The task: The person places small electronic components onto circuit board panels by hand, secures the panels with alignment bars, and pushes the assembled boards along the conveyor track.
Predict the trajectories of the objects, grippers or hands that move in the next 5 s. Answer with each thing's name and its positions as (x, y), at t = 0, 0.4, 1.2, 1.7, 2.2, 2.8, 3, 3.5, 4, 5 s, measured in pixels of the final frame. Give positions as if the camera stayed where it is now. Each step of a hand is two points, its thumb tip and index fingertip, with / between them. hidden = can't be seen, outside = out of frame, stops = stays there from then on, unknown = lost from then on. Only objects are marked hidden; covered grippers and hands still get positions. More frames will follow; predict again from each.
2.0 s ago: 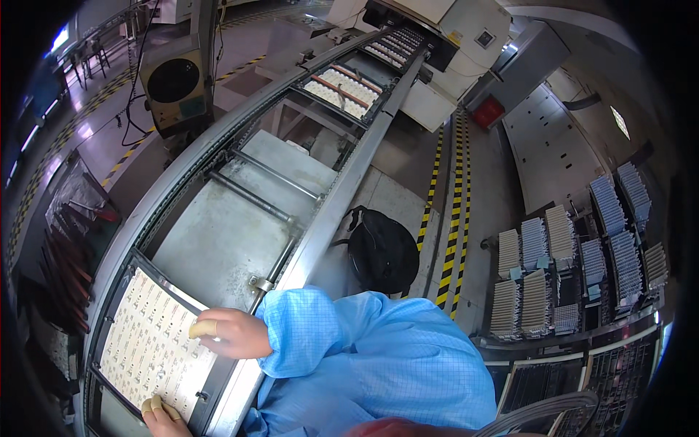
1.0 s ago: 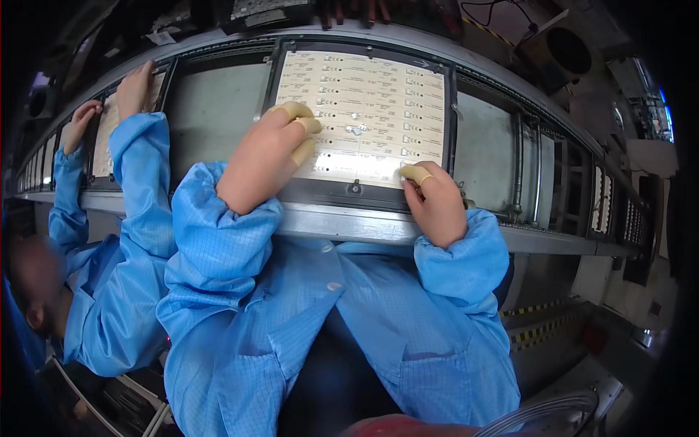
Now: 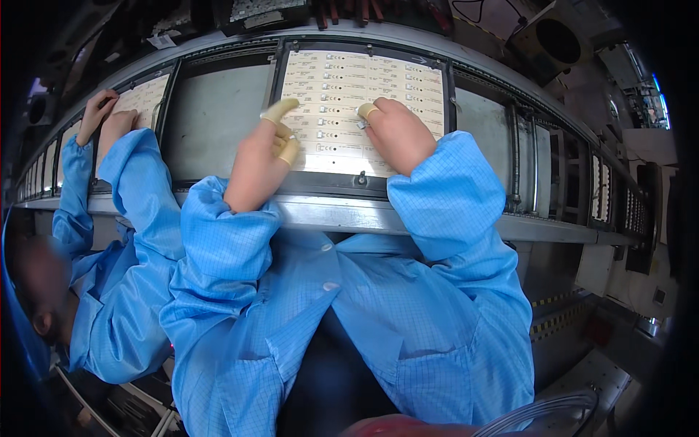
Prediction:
small white electronic component: hidden hidden (361, 112) (361, 112) (361, 112) (361, 112) (356, 122) (320, 28) hidden hidden
left hand: (299, 145)/(300, 132) (298, 146)/(299, 138) (291, 161)/(298, 150) (316, 165)/(319, 154) (312, 167)/(314, 158) (316, 177)/(318, 169) (315, 163)/(315, 148) (254, 50)/(250, 43) (263, 57)/(259, 51) (309, 40)/(311, 34)
right hand: (370, 128)/(365, 116) (375, 131)/(369, 122) (329, 156)/(326, 147) (359, 141)/(354, 126) (387, 149)/(385, 136) (371, 135)/(374, 122) (357, 131)/(362, 120) (347, 32)/(324, 4) outside (419, 42)/(409, 25)

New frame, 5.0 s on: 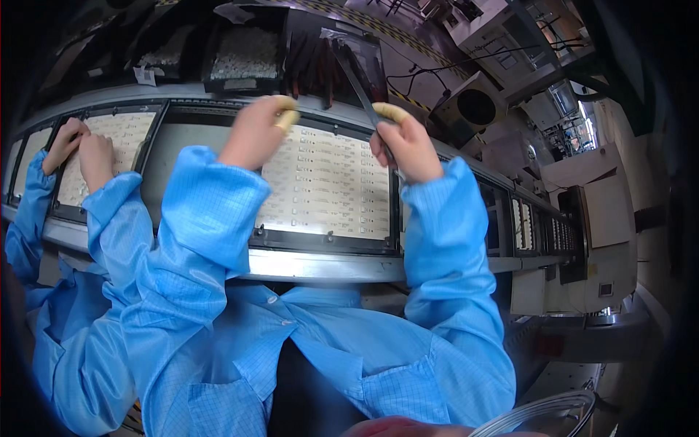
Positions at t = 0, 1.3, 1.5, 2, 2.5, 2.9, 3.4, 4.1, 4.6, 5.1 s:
gray metal alignment bar: (366, 104) (362, 179) (362, 179) (361, 185) (360, 185) (362, 182) (369, 187) (374, 185) stops
left hand: (292, 115)/(292, 109) (344, 183)/(366, 156) (346, 187)/(365, 159) (361, 212)/(364, 161) (354, 207)/(365, 163) (362, 206)/(366, 156) (370, 214)/(380, 178) (254, 138)/(248, 139) (285, 139)/(283, 142) (291, 142)/(289, 143)
right hand: (377, 126)/(369, 111) (357, 202)/(365, 197) (362, 202)/(371, 196) (400, 231)/(406, 226) (358, 202)/(359, 199) (377, 193)/(387, 181) (394, 210)/(400, 200) (322, 182)/(324, 168) (391, 165)/(393, 157) (369, 145)/(372, 149)

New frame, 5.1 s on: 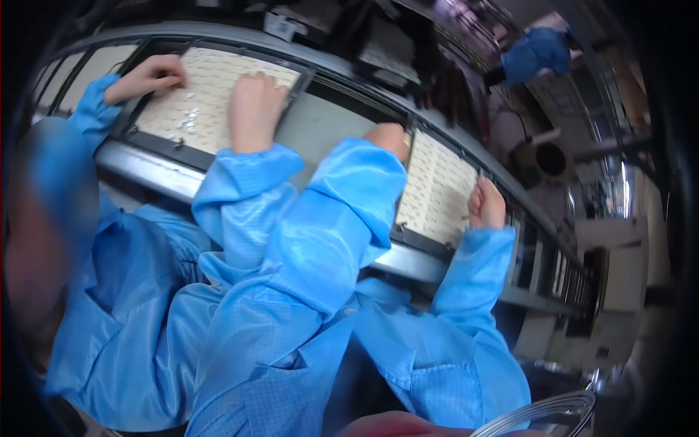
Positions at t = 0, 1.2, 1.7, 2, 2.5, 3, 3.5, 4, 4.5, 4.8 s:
red alignment bar: hidden (452, 86) (507, 177) (511, 212) (440, 152) (438, 164) (462, 193) (454, 191) stops
left hand: (414, 150)/(408, 149) (203, 89)/(209, 90) (213, 81)/(217, 84) (216, 77)/(215, 71) (427, 110)/(434, 130) (441, 136)/(438, 144) (409, 143)/(393, 137) (404, 130)/(389, 129) (425, 143)/(412, 140) (437, 170)/(425, 167)
right hand: (481, 176)/(482, 180) (466, 84)/(463, 86) (529, 200)/(525, 186) (531, 236)/(524, 232) (436, 186)/(452, 173) (428, 178)/(434, 157) (432, 208)/(450, 182) (421, 206)/(437, 184) (415, 206)/(432, 182) (414, 206)/(431, 185)

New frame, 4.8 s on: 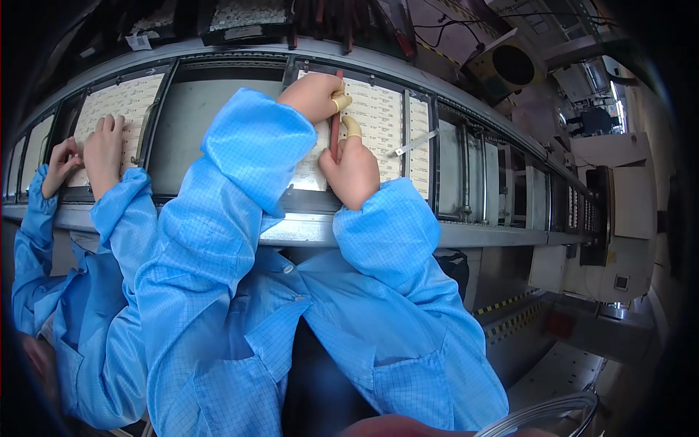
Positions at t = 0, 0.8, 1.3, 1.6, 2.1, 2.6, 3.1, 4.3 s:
cream circuit board panel in black carrier: (358, 138) (361, 134) (400, 141) (402, 130) (442, 142) stops
gray metal alignment bar: (406, 135) (411, 140) (432, 148) (431, 139) (462, 148) stops
red alignment bar: (335, 126) (341, 128) (382, 130) (383, 122) (434, 136) stops
cream circuit board panel in black carrier: (115, 129) (115, 129) (115, 129) (115, 129) (115, 129) (127, 96) (128, 96) (197, 96)
left hand: (348, 104)/(335, 104) (299, 129)/(285, 145) (319, 150)/(329, 125) (161, 174)/(171, 129) (157, 117)/(159, 95) (137, 129)/(121, 123) (134, 121)/(122, 120) (216, 138)/(221, 120)
right hand: (328, 153)/(348, 123) (348, 164)/(369, 130) (343, 180)/(372, 154) (355, 168)/(386, 148) (416, 168)/(441, 163) (315, 121)/(326, 114) (269, 125)/(283, 112) (158, 143)/(161, 120)

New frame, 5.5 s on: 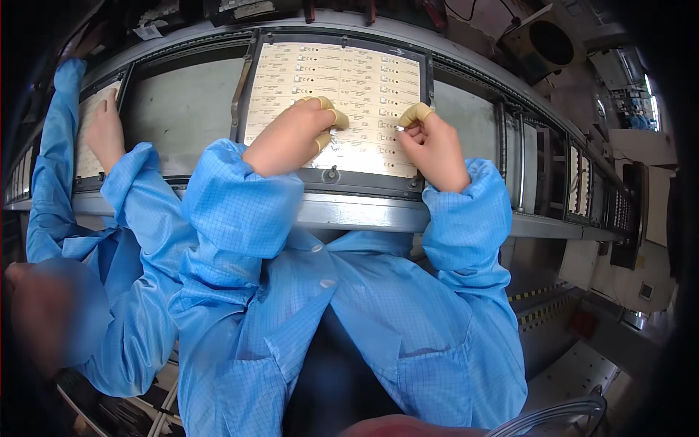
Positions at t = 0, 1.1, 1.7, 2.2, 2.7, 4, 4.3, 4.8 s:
left hand: (330, 135)/(344, 122) (280, 119)/(288, 107) (287, 127)/(296, 112) (291, 124)/(293, 113) (292, 134)/(294, 129) (343, 170)/(354, 151) (354, 165)/(362, 151) (303, 126)/(306, 113)
right hand: (397, 135)/(401, 126) (390, 129)/(388, 120) (370, 144)/(353, 126) (351, 150)/(343, 138) (390, 147)/(390, 132) (406, 158)/(405, 150) stops

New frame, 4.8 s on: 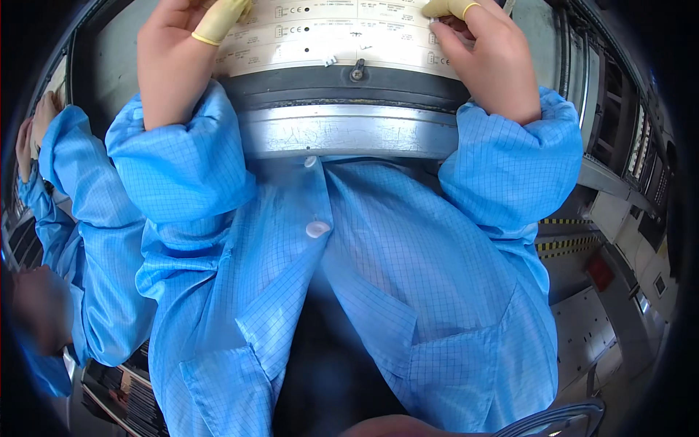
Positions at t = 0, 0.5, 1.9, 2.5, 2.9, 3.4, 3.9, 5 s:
left hand: outside (271, 27)/(280, 13) (321, 70)/(333, 50) (247, 49)/(262, 24) (267, 45)/(274, 25) (275, 41)/(277, 27) (274, 40)/(275, 29) unknown
right hand: (444, 24)/(447, 10) (374, 50)/(350, 35) (441, 50)/(440, 37) (406, 60)/(377, 39) (390, 59)/(369, 45) (442, 62)/(429, 44) (468, 76)/(463, 59) (446, 75)/(436, 53)

